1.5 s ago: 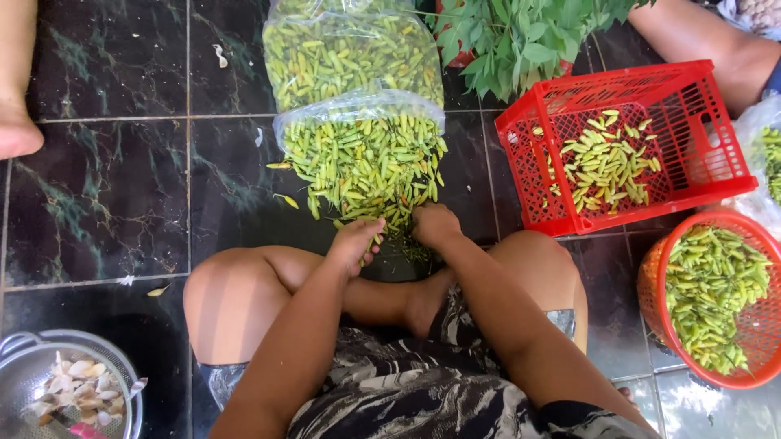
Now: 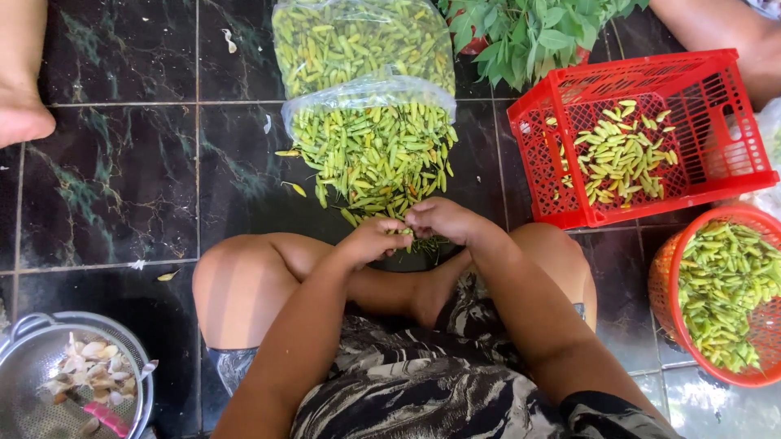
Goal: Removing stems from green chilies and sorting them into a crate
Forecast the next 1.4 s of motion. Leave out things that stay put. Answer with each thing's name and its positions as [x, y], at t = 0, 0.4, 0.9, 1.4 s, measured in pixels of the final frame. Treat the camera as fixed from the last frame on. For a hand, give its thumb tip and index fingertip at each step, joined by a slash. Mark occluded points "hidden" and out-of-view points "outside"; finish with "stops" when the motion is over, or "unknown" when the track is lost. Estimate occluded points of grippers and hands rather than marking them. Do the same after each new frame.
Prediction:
handful of green chilies: [398, 234] [380, 227] [385, 219] [380, 224]
left hand: [411, 237]/[405, 234] [384, 212]/[389, 205] [396, 223]/[391, 216] [385, 213]/[389, 209]
right hand: [408, 216]/[411, 224] [428, 223]/[435, 218] [398, 226]/[402, 233] [410, 218]/[424, 223]

